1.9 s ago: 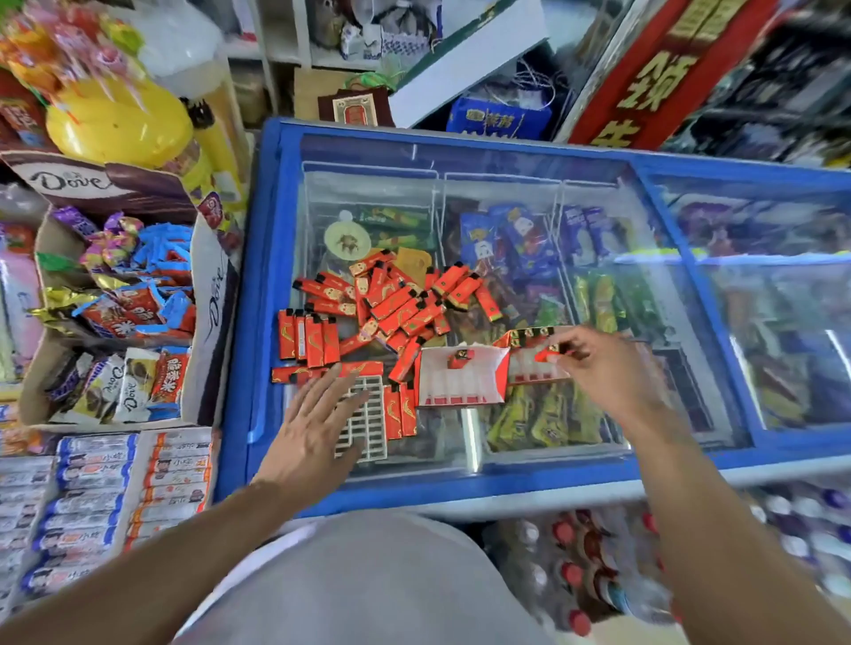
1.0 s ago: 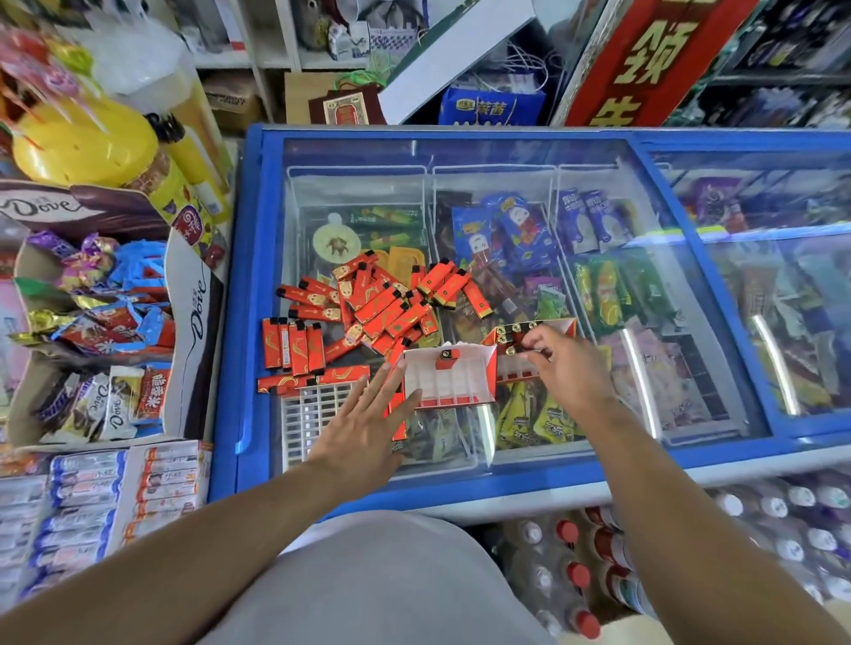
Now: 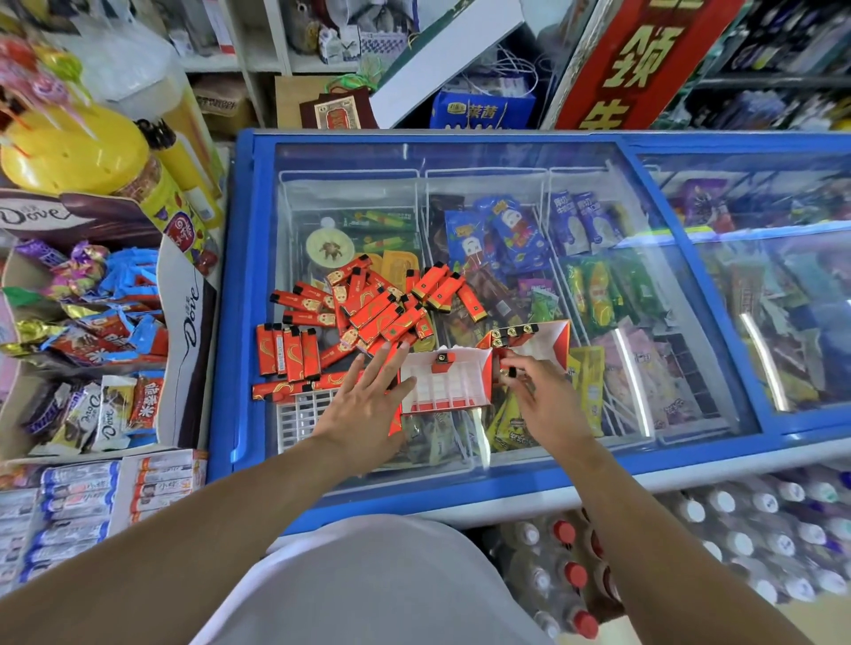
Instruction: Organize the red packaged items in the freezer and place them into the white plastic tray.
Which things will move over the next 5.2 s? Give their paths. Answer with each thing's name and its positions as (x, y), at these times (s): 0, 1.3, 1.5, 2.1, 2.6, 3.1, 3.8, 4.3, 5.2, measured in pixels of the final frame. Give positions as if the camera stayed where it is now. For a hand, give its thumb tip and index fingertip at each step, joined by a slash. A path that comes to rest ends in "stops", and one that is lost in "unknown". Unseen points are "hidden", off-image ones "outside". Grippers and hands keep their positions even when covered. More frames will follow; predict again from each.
red lighter with black top: (471, 301) (471, 301) (471, 295) (471, 280) (437, 357) (411, 367) stops
red lighter with black top: (402, 323) (402, 323) (402, 323) (402, 323) (402, 323) (402, 323) (405, 321) (417, 319) (539, 347)
left hand: (408, 425)/(415, 371) (395, 441)/(418, 383) (387, 448)/(411, 391) (363, 484)/(372, 411) (364, 485)/(372, 411) (389, 479)/(404, 407) (392, 475)/(405, 407) (389, 479)/(405, 409) (396, 447)/(412, 386)
right hand: (509, 379)/(504, 362) (451, 369)/(450, 357) (445, 314)/(446, 299) (477, 293)/(482, 288) (426, 367)/(432, 347) (405, 376)/(407, 355) (428, 323)/(424, 297) (426, 329)/(424, 308) (537, 341)/(552, 344)

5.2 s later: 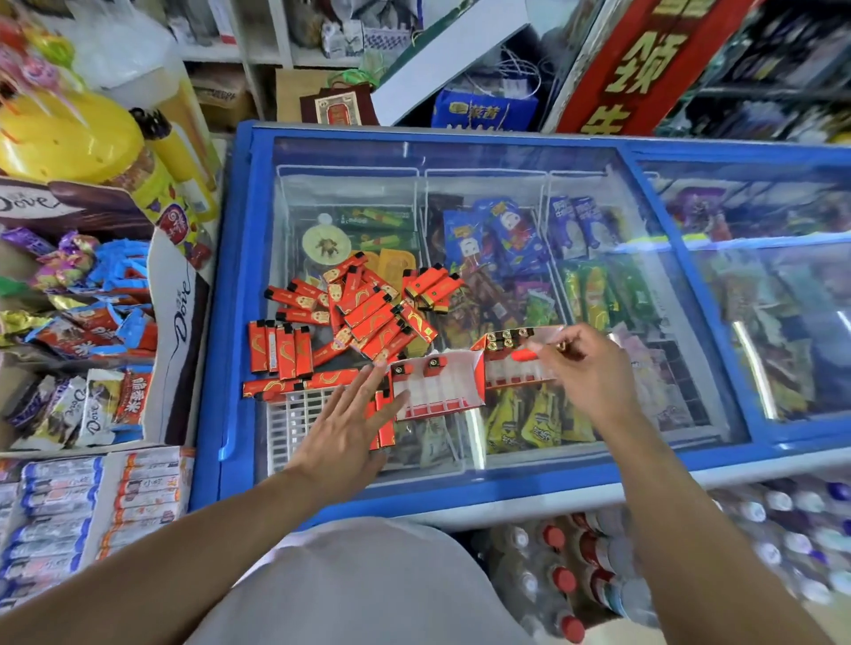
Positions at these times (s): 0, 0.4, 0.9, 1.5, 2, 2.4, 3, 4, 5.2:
red lighter with black top: (535, 352) (530, 348) (528, 335) hidden hidden hidden hidden hidden hidden
red lighter with black top: (418, 323) (418, 323) (418, 323) (410, 317) (471, 317) (530, 372) (506, 360) hidden hidden
red lighter with black top: hidden hidden hidden hidden (382, 339) (382, 339) (382, 339) (383, 339) (531, 350)
left hand: (387, 449)/(405, 388) (390, 447)/(407, 387) (366, 457)/(364, 387) (354, 457)/(344, 395) (350, 457)/(345, 394) (353, 452)/(347, 388) (354, 455)/(347, 389) (347, 450)/(340, 386) (345, 452)/(340, 394)
right hand: (532, 346)/(548, 349) (527, 355)/(529, 341) (526, 340)/(530, 330) (422, 331)/(430, 330) (460, 324)/(464, 316) (517, 366)/(526, 361) (492, 366)/(505, 353) (377, 339)/(395, 312) (531, 357)/(534, 341)

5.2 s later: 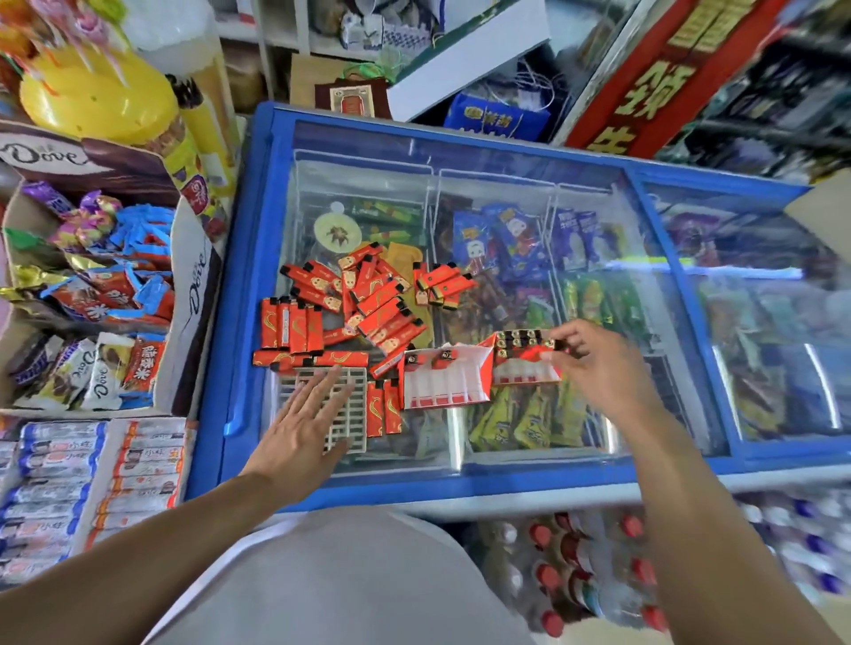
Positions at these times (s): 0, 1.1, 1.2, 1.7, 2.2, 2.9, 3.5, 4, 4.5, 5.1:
red lighter with black top: (540, 350) (520, 357) (520, 353) hidden hidden hidden hidden hidden hidden hidden
red lighter with black top: (394, 407) (394, 407) (394, 407) (389, 415) (383, 425) (538, 357) hidden hidden hidden hidden
red lighter with black top: (375, 408) (375, 408) (375, 408) (375, 408) (375, 408) hidden hidden (388, 386) (510, 409) (556, 340)
left hand: (351, 436)/(351, 378) (349, 458)/(350, 393) (350, 460)/(351, 393) (342, 467)/(346, 396) (342, 463)/(349, 393) (430, 434)/(450, 379) (385, 458)/(406, 400) (345, 468)/(351, 399) (367, 423)/(376, 393) (481, 404)/(513, 349)
right hand: (541, 356)/(546, 342) (516, 362)/(520, 347) (518, 363)/(527, 344) (380, 430)/(381, 375) (378, 427)/(395, 410) (531, 361)/(533, 350) (451, 383)/(451, 382) (412, 413)/(396, 365) (494, 409)/(514, 412) (554, 343)/(547, 337)

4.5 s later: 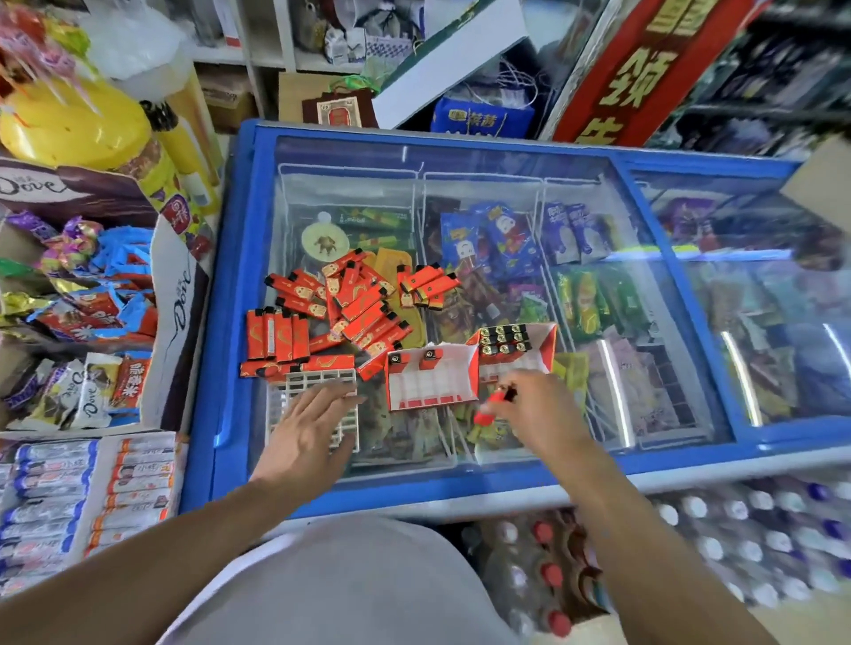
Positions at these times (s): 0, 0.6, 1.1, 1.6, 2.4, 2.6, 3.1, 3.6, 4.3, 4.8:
red lighter with black top: (495, 406) (542, 333) (526, 328) hidden hidden hidden hidden hidden hidden hidden
red lighter with black top: (437, 285) (437, 285) (437, 285) (434, 285) (427, 343) (425, 351) (434, 348) (434, 357) stops
left hand: (352, 427)/(360, 396) (468, 402)/(497, 345) (445, 404)/(459, 345) (334, 479)/(336, 400) (336, 473)/(336, 391) (337, 476)/(337, 392) (337, 476)/(337, 392) (338, 479)/(334, 392) (341, 476)/(338, 392) (360, 423)/(360, 362)
right hand: (479, 406)/(499, 408) (539, 336)/(533, 331) (535, 307)/(533, 302) (416, 290)/(447, 296) (419, 345)/(414, 331) (415, 357)/(413, 340) (411, 359)/(415, 342) (415, 363)/(419, 348) (407, 281)/(443, 271) (416, 267)/(438, 262)

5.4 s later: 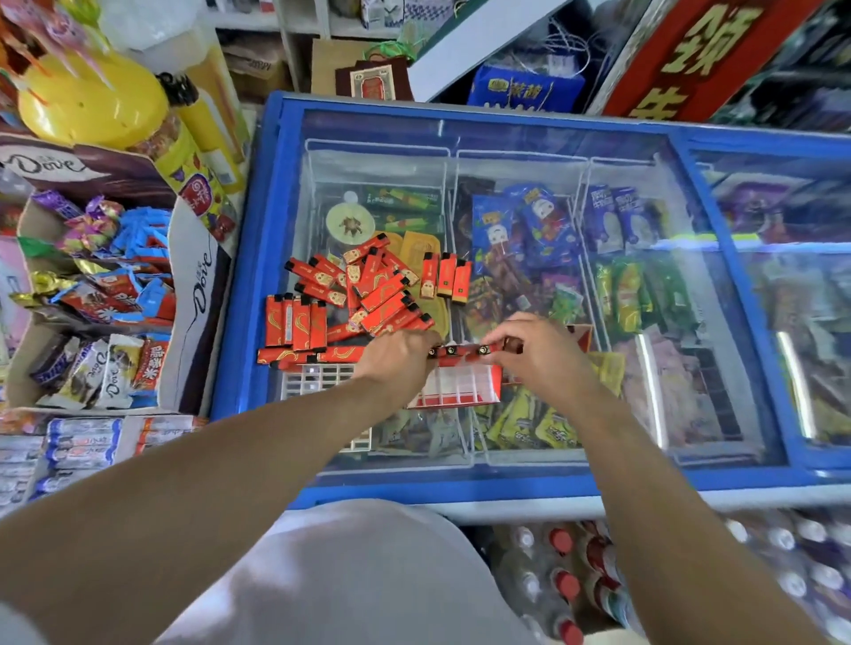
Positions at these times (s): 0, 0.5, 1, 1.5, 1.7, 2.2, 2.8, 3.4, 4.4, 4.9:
red lighter with black top: (500, 346) (482, 357) hidden hidden hidden hidden hidden hidden hidden hidden
red lighter with black top: (461, 281) (461, 281) (461, 278) (483, 276) (493, 344) (490, 350) (484, 351) (471, 352) stops
red lighter with black top: (445, 274) (445, 274) (445, 274) (445, 274) (445, 274) (445, 274) (445, 274) (444, 269) (410, 370) hidden
left hand: (436, 358)/(437, 338) (431, 357)/(430, 344) (415, 356)/(417, 340) (417, 359)/(420, 339) (414, 357)/(422, 332) (396, 416)/(393, 347) (387, 422)/(387, 350) (382, 422)/(390, 349) (366, 452)/(370, 376) (387, 468)/(366, 372)
right hand: (483, 357)/(482, 346) (472, 364)/(476, 354) (446, 301)/(478, 249) (478, 272)/(485, 262) (490, 337)/(488, 328) (474, 361)/(477, 345) (469, 365)/(475, 339) (438, 278)/(452, 248) (410, 384)/(417, 366) (409, 298)/(407, 287)

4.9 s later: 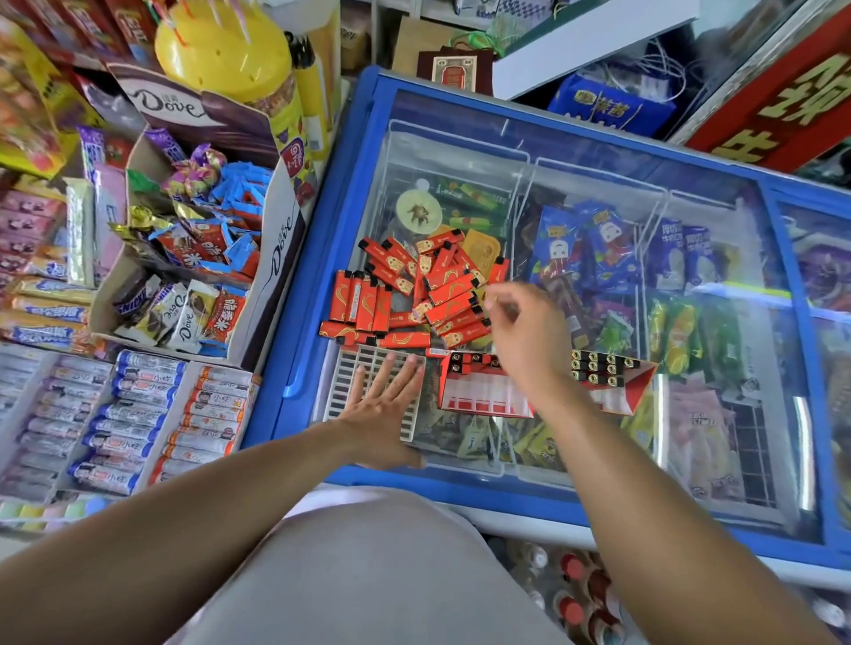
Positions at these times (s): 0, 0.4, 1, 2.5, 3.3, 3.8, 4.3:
red lighter with black top: (497, 271) (509, 261) (493, 379) hidden hidden hidden hidden
red lighter with black top: (404, 340) (404, 340) (404, 340) (377, 343) (394, 341) (405, 340) (405, 340)
red lighter with black top: (382, 309) (382, 309) (382, 309) (382, 309) (369, 284) (562, 343) (643, 376)
left hand: (428, 463)/(421, 364) (421, 460)/(424, 365) (417, 466)/(424, 367) (352, 454)/(360, 380) (348, 467)/(363, 383) (362, 458)/(372, 383) (449, 425)/(467, 356)
right hand: (487, 302)/(486, 290) (500, 276)/(508, 256) (487, 388)/(483, 373) (357, 348)/(357, 332) (357, 298)/(375, 276) (570, 339)/(573, 322) (641, 387)/(643, 371)

